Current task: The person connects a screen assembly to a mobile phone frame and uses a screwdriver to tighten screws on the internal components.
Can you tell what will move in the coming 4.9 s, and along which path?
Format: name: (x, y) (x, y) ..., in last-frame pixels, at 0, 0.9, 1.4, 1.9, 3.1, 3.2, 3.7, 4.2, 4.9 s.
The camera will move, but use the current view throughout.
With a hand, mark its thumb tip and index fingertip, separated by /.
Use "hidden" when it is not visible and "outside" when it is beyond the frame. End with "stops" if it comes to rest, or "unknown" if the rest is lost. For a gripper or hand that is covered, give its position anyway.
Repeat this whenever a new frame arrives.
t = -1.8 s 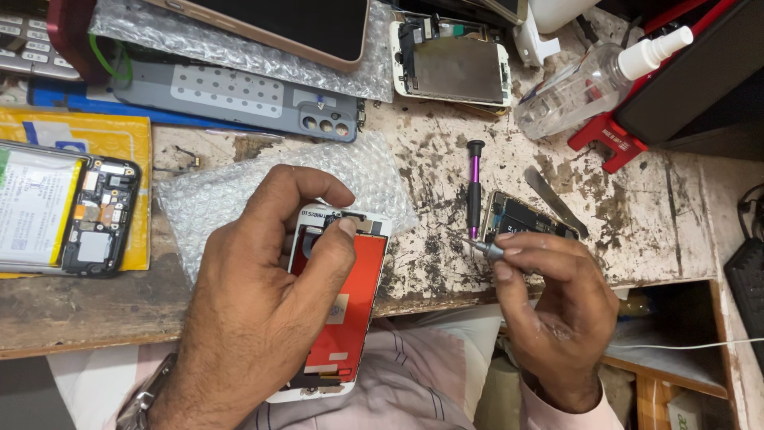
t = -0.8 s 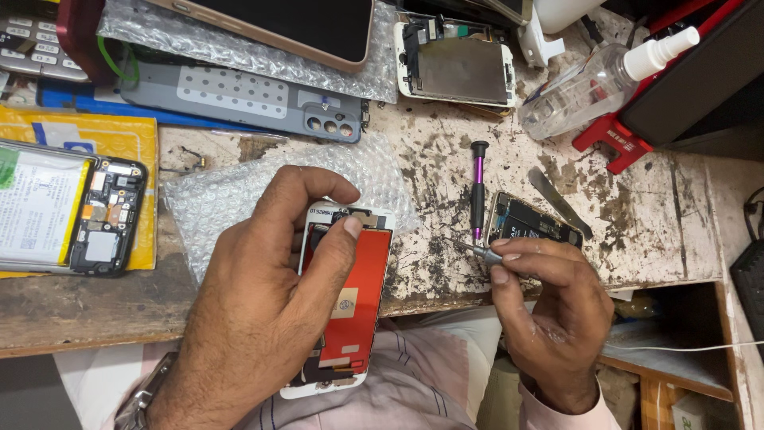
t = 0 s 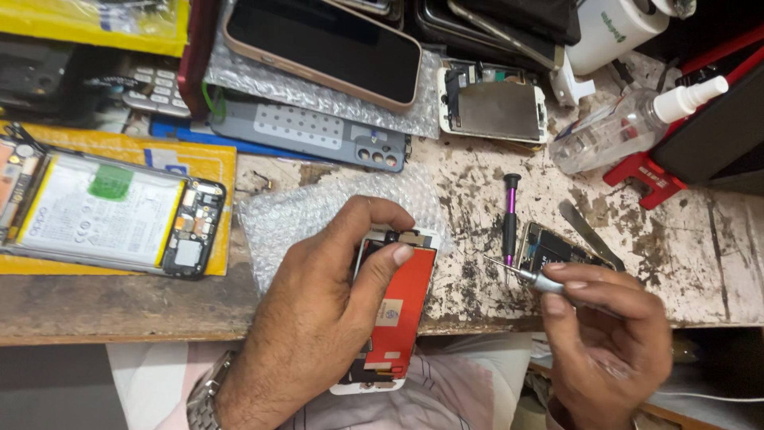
white phone screen assembly with red backing: (384, 311) (388, 315) (386, 315) (386, 318) (382, 318) (382, 318) (384, 319) (382, 326) (378, 334)
silver precision screwdriver: (550, 285) (513, 288) (503, 282) (503, 284) (497, 284) (498, 283) (510, 283) (471, 281) (449, 282)
left hand: (403, 246)/(401, 225) (407, 259)/(413, 248) (408, 258)/(412, 252) (407, 257)/(409, 251) (404, 256)/(408, 251) (406, 258)/(407, 252) (409, 260)/(414, 221) (402, 271)/(407, 217) (397, 275)/(402, 220)
right hand: (552, 292)/(577, 289) (517, 297)/(558, 287) (505, 294)/(539, 289) (508, 293)/(541, 288) (501, 293)/(535, 285) (501, 292)/(533, 287) (516, 288)/(555, 283) (470, 297)/(496, 280) (452, 301)/(464, 280)

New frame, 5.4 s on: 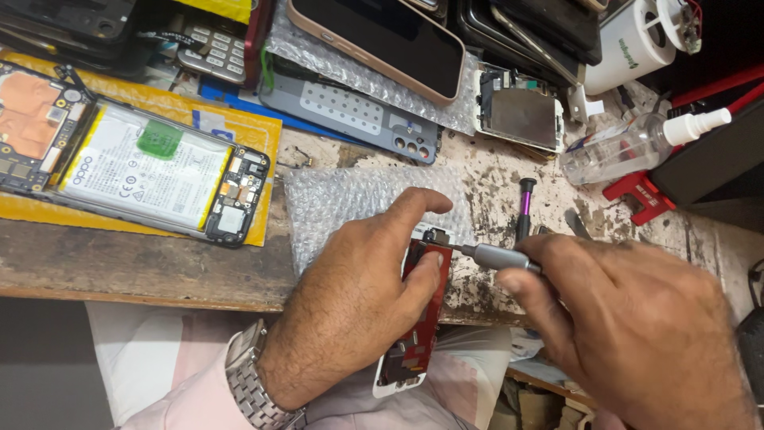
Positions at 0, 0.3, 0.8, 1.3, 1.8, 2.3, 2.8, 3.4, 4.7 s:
white phone screen assembly with red backing: (417, 317) (417, 316) (420, 309) (418, 295) (419, 286) (417, 288) (415, 308) (414, 309) (407, 301)
silver precision screwdriver: (501, 259) (503, 261) (498, 247) (572, 282) (552, 295) (550, 292) (540, 290) (536, 290) (515, 266)
left hand: (432, 260)/(435, 208) (437, 260)/(438, 208) (435, 258)/(437, 203) (429, 240)/(431, 193) (428, 229)/(427, 190) (440, 226)/(443, 209) (463, 252)/(458, 248) (460, 251)/(458, 250) (449, 260)/(452, 184)
right hand: (518, 289)/(542, 258) (516, 299)/(526, 254) (508, 274)/(514, 244) (573, 290)/(593, 293) (546, 305)/(565, 299) (546, 304)/(566, 297) (527, 299)/(562, 296) (518, 299)/(550, 296) (510, 280)/(535, 273)

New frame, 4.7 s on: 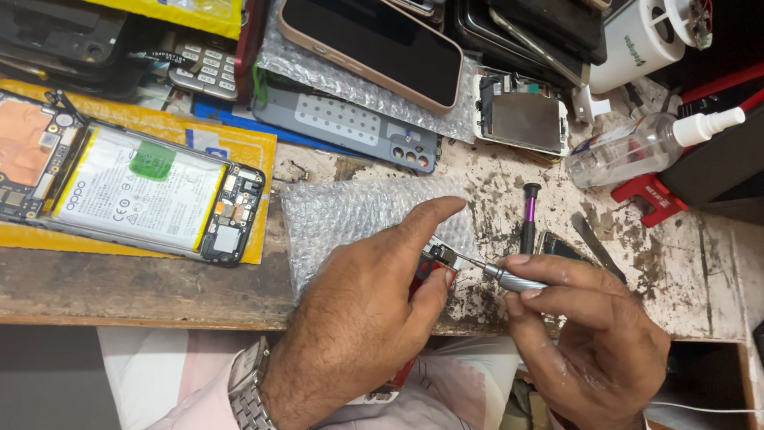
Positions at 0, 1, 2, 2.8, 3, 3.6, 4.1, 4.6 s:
white phone screen assembly with red backing: (406, 319) (392, 321) (391, 327) (402, 325) (407, 323) (417, 308) stops
silver precision screwdriver: (518, 283) (496, 290) (509, 282) (500, 270) (577, 259) (561, 297) (549, 298) (566, 288)
left hand: (450, 277)/(453, 198) (434, 274)/(441, 204) (427, 276)/(433, 207) (441, 263)/(440, 202) (440, 263)/(430, 206) (440, 248)/(433, 201) (447, 251)/(443, 229) (460, 255)/(462, 245)
right hand: (513, 297)/(539, 291) (505, 315)/(522, 296) (525, 312)/(540, 269) (512, 283)/(524, 263) (595, 271)/(608, 266) (559, 300)/(578, 289) (540, 304)/(564, 292) (565, 291)/(602, 286)

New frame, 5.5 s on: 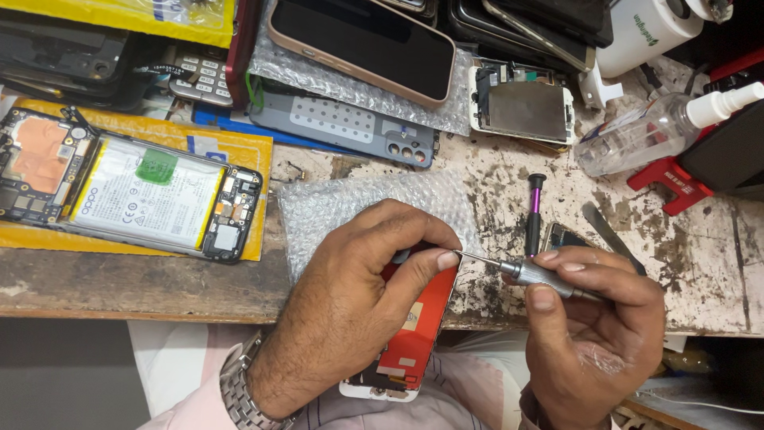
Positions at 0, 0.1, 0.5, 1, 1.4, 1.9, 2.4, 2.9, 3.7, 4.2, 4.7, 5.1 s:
white phone screen assembly with red backing: (405, 317) (404, 317) (404, 316) (404, 317) (405, 317) (405, 314) (400, 313) (397, 314) (395, 319) (400, 325) (421, 317) (432, 314)
silver precision screwdriver: (540, 277) (539, 278) (536, 284) (533, 283) (533, 284) (539, 279) (510, 267) (496, 261) (502, 255) (541, 257) (626, 333) (652, 348)
left hand: (448, 257)/(452, 250) (446, 257)/(450, 249) (447, 256)/(450, 252) (446, 256)/(448, 251) (448, 257)/(448, 249) (436, 262)/(434, 211) (434, 262)/(434, 210) (435, 261)/(438, 208) (436, 264)/(436, 210) (439, 267)/(435, 200) (436, 274)/(433, 201) (439, 277)/(434, 197)
right hand: (539, 280)/(581, 273) (538, 281)/(580, 272) (535, 287)/(581, 280) (533, 289)/(578, 280) (528, 290)/(579, 281) (537, 293)/(583, 281) (506, 283)/(538, 265) (509, 301)/(513, 269) (504, 269)/(506, 214) (543, 270)/(548, 239) (690, 326)/(659, 299) (708, 347)/(683, 321)

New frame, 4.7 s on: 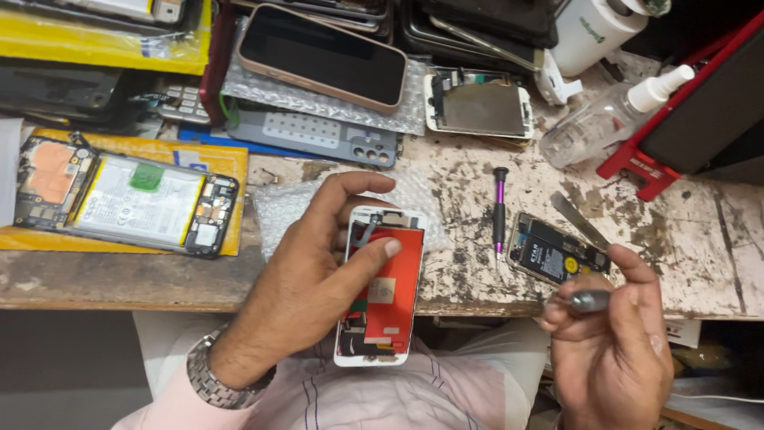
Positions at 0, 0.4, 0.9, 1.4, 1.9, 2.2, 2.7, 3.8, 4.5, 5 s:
white phone screen assembly with red backing: (380, 287) (392, 286) (386, 270) (388, 262) (387, 255) (384, 259) (380, 261) (366, 277) stops
silver precision screwdriver: (585, 302) (620, 319) (597, 294) (559, 283) (538, 285) (535, 285) (526, 243) (499, 240) (483, 240) (480, 242)
left hand: (389, 247)/(386, 188) (396, 253)/(388, 185) (385, 236)/(376, 169) (389, 239)/(375, 177) (383, 238)/(370, 177) (381, 240)/(364, 181) (380, 238)/(367, 177) (390, 228)/(393, 202) (389, 223)/(402, 216) (391, 225)/(399, 226)
right hand: (639, 288)/(612, 268) (670, 313)/(646, 290) (596, 294)/(616, 284) (549, 281)/(571, 269) (527, 287)/(548, 274) (530, 289)/(551, 283) (516, 246)/(541, 237) (491, 236)/(531, 235) (474, 235)/(513, 226) (472, 239)/(510, 226)

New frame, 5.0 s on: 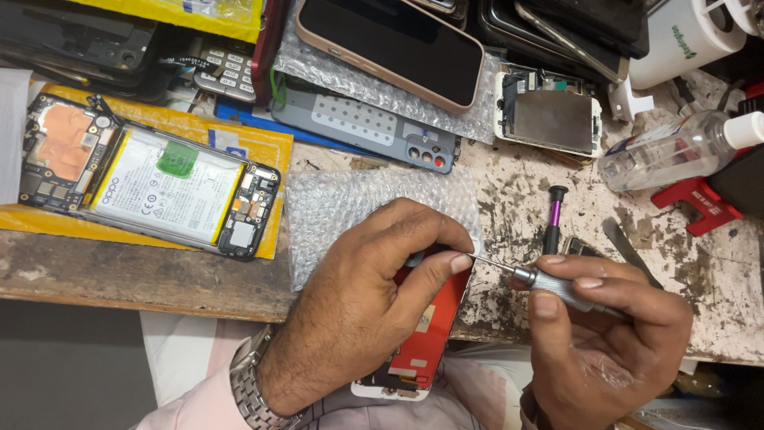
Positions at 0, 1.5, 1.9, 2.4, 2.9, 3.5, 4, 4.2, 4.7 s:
white phone screen assembly with red backing: (417, 319) (402, 317) (400, 320) (402, 319) (402, 319) (406, 322) (445, 334) (460, 336) (510, 294)
silver precision screwdriver: (556, 288) (521, 272) (519, 268) (524, 263) (515, 269) (531, 273) (521, 196) (518, 222) hidden
left hand: (459, 259)/(463, 256) (442, 262)/(450, 204) (441, 263)/(447, 203) (441, 261)/(447, 202) (441, 263)/(450, 199) (443, 273)/(445, 205) (463, 286)/(454, 212) (461, 288)/(454, 213) (508, 316)/(478, 187)
right hand: (546, 282)/(600, 278) (527, 303)/(552, 263) (537, 306)/(546, 256) (542, 297)/(544, 248) (514, 301)/(543, 256) (527, 300)/(543, 261) (507, 248)/(513, 203) (523, 253)/(528, 203) (526, 340)/(506, 309)

